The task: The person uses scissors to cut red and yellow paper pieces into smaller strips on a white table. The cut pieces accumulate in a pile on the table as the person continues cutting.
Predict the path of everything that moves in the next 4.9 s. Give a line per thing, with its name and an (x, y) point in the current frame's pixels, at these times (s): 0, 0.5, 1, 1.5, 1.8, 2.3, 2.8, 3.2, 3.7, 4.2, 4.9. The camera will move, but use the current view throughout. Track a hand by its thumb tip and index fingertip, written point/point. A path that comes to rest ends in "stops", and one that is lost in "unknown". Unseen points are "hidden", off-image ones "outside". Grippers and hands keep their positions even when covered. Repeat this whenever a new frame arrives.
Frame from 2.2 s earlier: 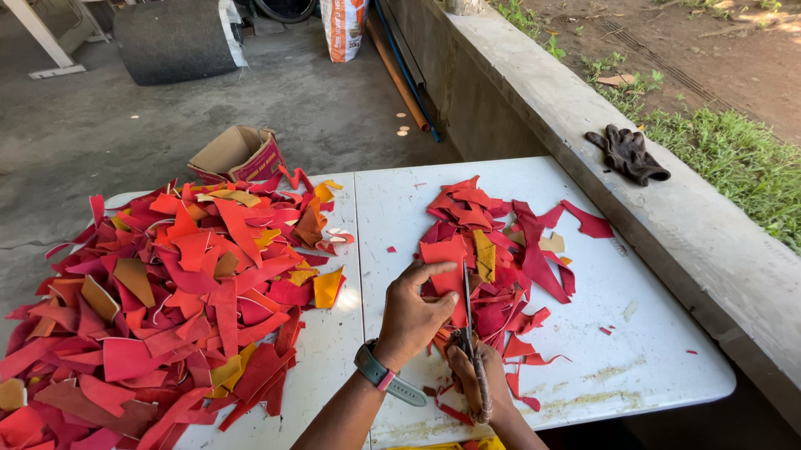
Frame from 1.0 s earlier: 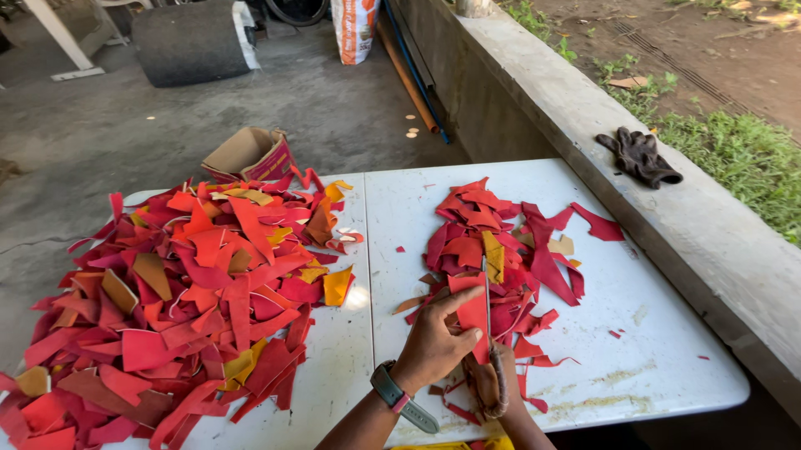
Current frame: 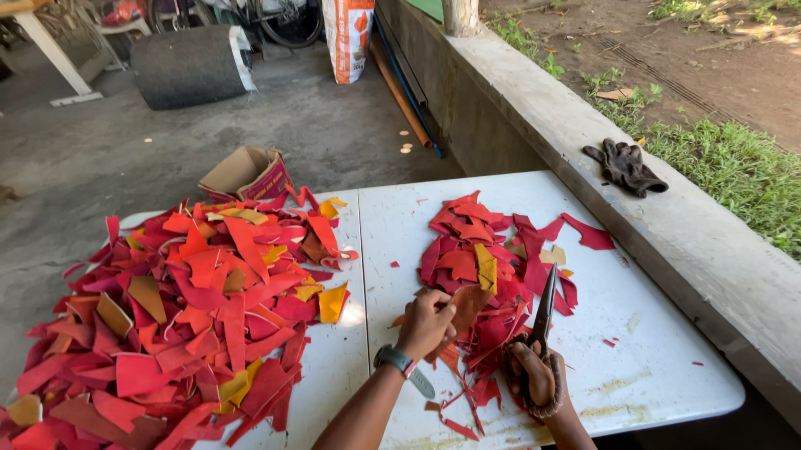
large scissors with wrapped handles: (538, 340) (535, 339) (506, 346) (459, 364) (460, 361) (460, 357) (463, 360) (462, 361) (468, 362) (471, 362) (474, 358)
long brown scrap: (463, 310) (443, 288) (440, 277) (428, 265) (428, 265) (432, 275) (439, 296) (439, 304) (447, 322) (452, 341) (455, 363)
left hand: (454, 303)/(452, 301) (437, 310)/(427, 280) (430, 301)/(433, 285) (435, 293)/(427, 254) (434, 294)/(428, 254) (440, 304)/(434, 265) (443, 308)/(446, 270) (446, 313)/(443, 269) (449, 312)/(447, 272) (453, 324)/(456, 284) (455, 337)/(459, 293)
right hand: (518, 342)/(519, 361) (515, 343)/(518, 364) (487, 353)/(482, 364) (448, 385)/(443, 376) (448, 373)/(446, 380) (445, 369)/(448, 383) (445, 372)/(450, 380) (444, 372)/(448, 388) (444, 373)/(450, 387) (452, 364)/(453, 371) (453, 370)/(445, 362)

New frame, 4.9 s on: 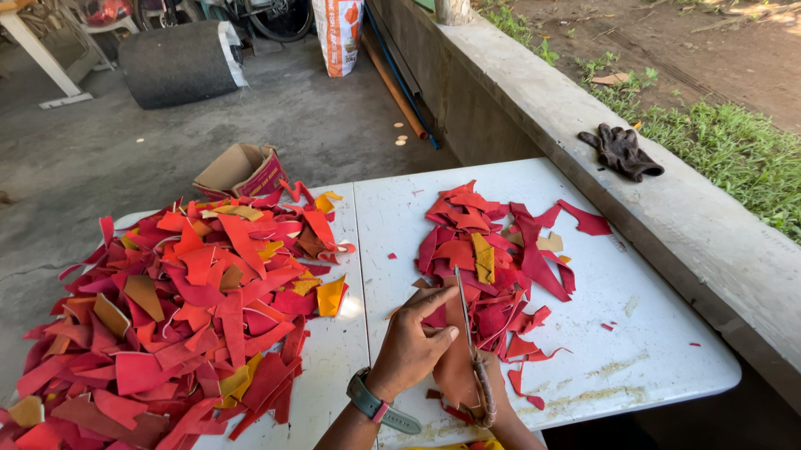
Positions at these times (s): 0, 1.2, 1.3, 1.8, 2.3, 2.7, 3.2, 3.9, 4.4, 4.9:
large scissors with wrapped handles: (474, 351) (535, 326) (536, 324) (536, 327) (523, 326) (488, 340) (481, 353) (463, 358) (451, 356) (454, 351)
long brown scrap: (456, 356) (304, 256) stops
orange-red notched scrap: (456, 252) (456, 252) (456, 252) (456, 253) (420, 279) (410, 283) (396, 281) (387, 273) (411, 278) (422, 288)
left hand: (453, 330)/(455, 286) (446, 256)/(435, 239) (452, 245)/(441, 225) (451, 265)/(445, 257) (411, 290)/(405, 252) (403, 290)/(394, 253) (390, 300)/(392, 268) (397, 292)/(396, 262) (426, 299)/(421, 275) (437, 315)/(434, 290)
right hand: (454, 364)/(446, 356) (517, 327)/(519, 344) (517, 323)/(519, 342) (517, 327)/(516, 344) (501, 328)/(507, 352) (473, 347)/(474, 362) (472, 370)/(456, 371) (451, 376)/(451, 384) (440, 370)/(440, 375) (441, 367)/(442, 374)

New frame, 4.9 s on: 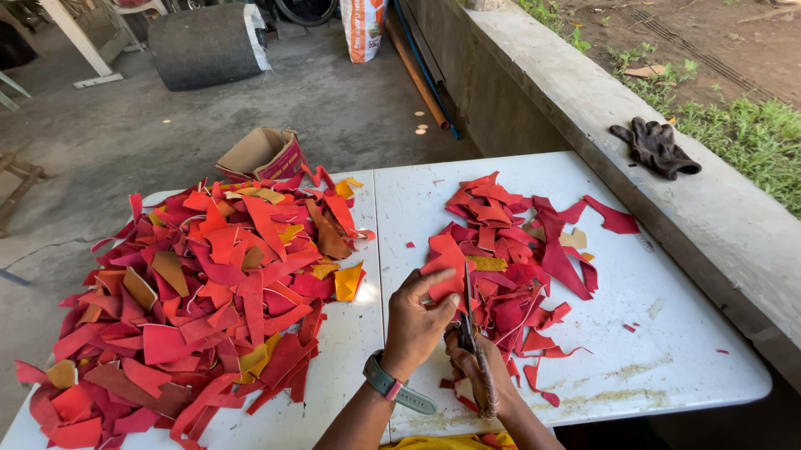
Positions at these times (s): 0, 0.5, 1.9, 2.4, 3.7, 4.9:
large scissors with wrapped handles: (469, 335) (476, 337) (494, 357) (535, 344) (560, 302) (552, 274)
orange-red notched scrap: (446, 269) (454, 290) (458, 307) (361, 229) hidden hidden
crimson scrap with curved cutouts: hidden hidden hidden hidden (508, 285) (473, 311)
left hand: (456, 298)/(454, 273) (462, 304)/(459, 273) (443, 324)/(464, 314) (361, 238)/(369, 223) (500, 291)/(485, 282) (466, 335)/(458, 303)
right hand: (455, 350)/(456, 357) (457, 349)/(455, 361) (483, 374)/(484, 386) (507, 348)/(506, 362) (541, 302)/(539, 314) (497, 283)/(514, 274)

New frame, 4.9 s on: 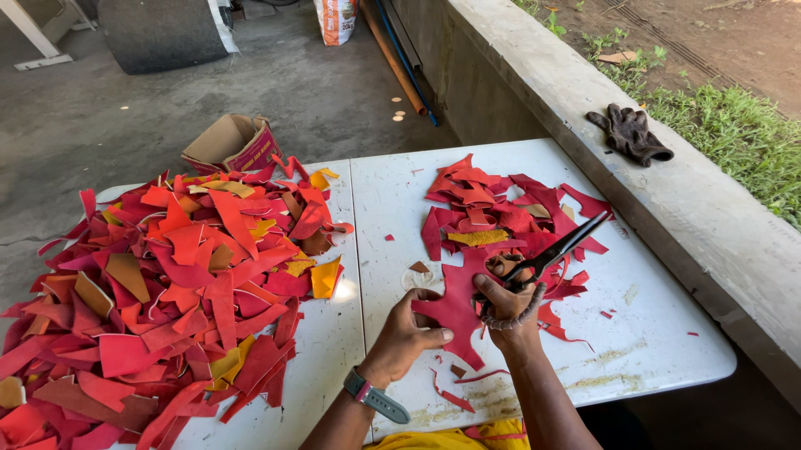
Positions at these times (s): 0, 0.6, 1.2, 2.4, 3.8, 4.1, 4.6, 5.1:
large scissors with wrapped handles: (536, 266) (531, 260) (472, 346) (456, 343) (461, 339) (465, 339) (470, 337) (477, 333)
crimson scrap with curved cutouts: (457, 306) (442, 289) (373, 221) (403, 239) (431, 269) (439, 295) (448, 323) (441, 324)
left hand: (450, 331)/(442, 298) (436, 285)/(441, 274) (373, 237)/(371, 206) (400, 260)/(404, 219) (428, 277)/(430, 250) (434, 292)/(439, 264) (445, 307)/(449, 278) (447, 315)/(461, 291)
right hand: (481, 276)/(497, 267) (498, 272)/(493, 273) (469, 376)/(460, 366) (445, 359)/(445, 360) (441, 353)/(438, 364) (445, 352)/(441, 356) (446, 348)/(444, 357) (469, 352)/(464, 360)

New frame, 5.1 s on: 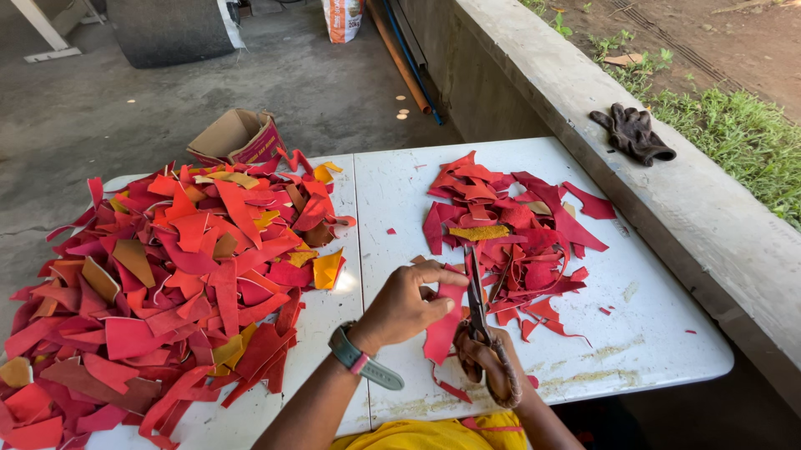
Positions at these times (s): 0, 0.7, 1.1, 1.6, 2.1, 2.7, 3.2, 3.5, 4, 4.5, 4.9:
large scissors with wrapped handles: (479, 326) (529, 339) (579, 321) (577, 318) (577, 321) (492, 281) (518, 261) (495, 313) (453, 328) (455, 327) (460, 326)
crimson scrap with curved cutouts: (444, 315) (385, 267) hidden hidden hidden hidden hidden hidden hidden hidden hidden
long pointed crimson scrap: (433, 229) (433, 229) (433, 229) (433, 229) (437, 239) (454, 291) (457, 288) (429, 243) (411, 216) (419, 227) (427, 241)
left hand: (450, 306)/(464, 283) (394, 255)/(400, 243) (423, 367)/(428, 319) (468, 255)/(449, 212) (419, 261)/(425, 254) (452, 295)/(450, 290) (446, 320)/(466, 289) (433, 274)/(438, 231) (426, 256)/(422, 205) (431, 264)/(426, 215) (434, 270)/(434, 226)
right hand: (470, 345)/(465, 353) (514, 347)/(512, 364) (563, 327)/(554, 339) (560, 325)/(550, 334) (559, 324)/(551, 340) (461, 293)/(479, 284) (482, 276)/(487, 284) (480, 321)/(479, 335) (442, 347)/(441, 342) (439, 338)/(439, 346) (441, 335)/(440, 347)

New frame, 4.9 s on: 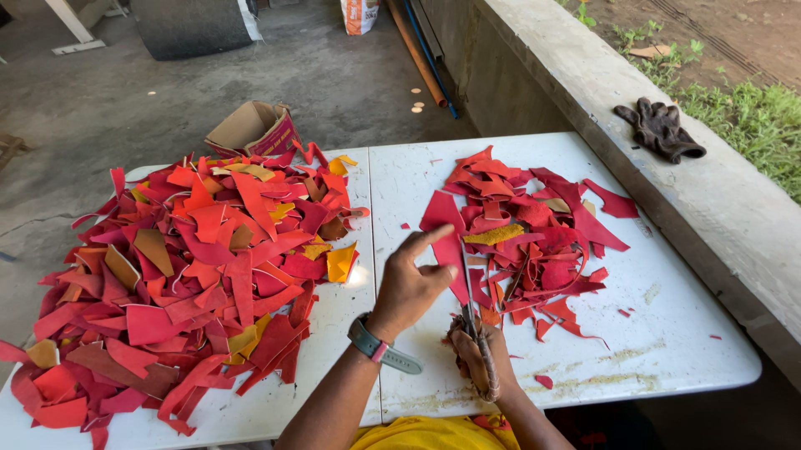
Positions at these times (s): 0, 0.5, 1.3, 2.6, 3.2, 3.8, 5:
large scissors with wrapped handles: (474, 323) (480, 323) (487, 318) (595, 321) (592, 321) (586, 319) (493, 327)
long pointed crimson scrap: (446, 238) (460, 260) (472, 295) (328, 209) stops
forked pinkish-red scrap: hidden hidden hidden hidden (489, 237) (485, 248) (485, 257)
left hand: (451, 266)/(451, 221) (462, 289)/(462, 242) (476, 324)/(474, 263) (481, 252)/(487, 246) (487, 253)/(494, 247) (482, 258)/(473, 251) (477, 280)/(479, 250)
right hand: (455, 331)/(453, 343) (459, 331)/(456, 345) (468, 330)/(460, 334) (572, 324)/(565, 336) (569, 323)/(563, 337) (562, 323)/(564, 343) (471, 336)/(471, 352)

